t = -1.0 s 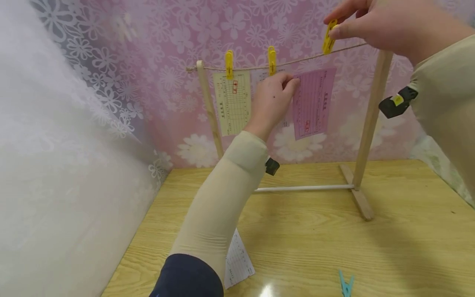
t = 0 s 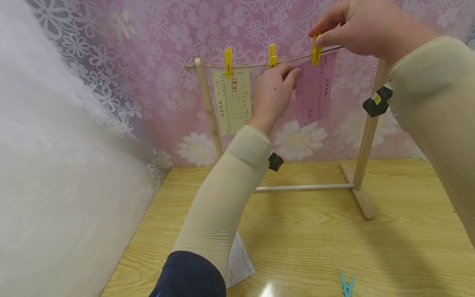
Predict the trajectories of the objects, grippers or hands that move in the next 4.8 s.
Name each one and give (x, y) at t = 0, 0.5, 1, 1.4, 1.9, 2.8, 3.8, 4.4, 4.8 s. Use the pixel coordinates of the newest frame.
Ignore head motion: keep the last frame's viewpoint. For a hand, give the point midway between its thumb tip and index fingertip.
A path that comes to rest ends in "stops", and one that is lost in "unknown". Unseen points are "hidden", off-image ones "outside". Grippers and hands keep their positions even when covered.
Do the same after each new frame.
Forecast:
white paper receipt: (238, 259) (238, 259) (238, 259) (238, 259) (238, 259) (238, 259) (233, 255) (237, 247) (244, 242)
left hand: (305, 70) (303, 70) (297, 87) (298, 113) (285, 161) (239, 217) (225, 232) (224, 227) (227, 226)
right hand: (319, 44) (316, 40) (327, 32) (344, 57) (357, 130) (361, 232) (353, 261) (350, 269) (347, 268)

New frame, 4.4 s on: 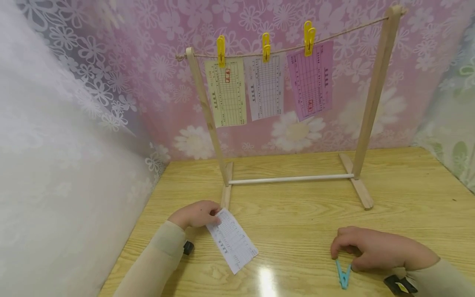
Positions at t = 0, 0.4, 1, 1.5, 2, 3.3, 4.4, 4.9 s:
white paper receipt: (232, 241) (238, 235) (244, 228) (250, 228) (255, 227) (277, 189) (332, 126) (352, 88)
blue clothespin: (344, 276) (344, 276) (337, 267) (347, 220) (358, 210) (369, 144) (367, 71) (373, 25)
left hand: (222, 219) (224, 218) (231, 212) (237, 204) (248, 195) (276, 161) (316, 102) (333, 61)
right hand: (346, 260) (343, 259) (346, 256) (355, 215) (364, 199) (378, 135) (382, 61) (386, 15)

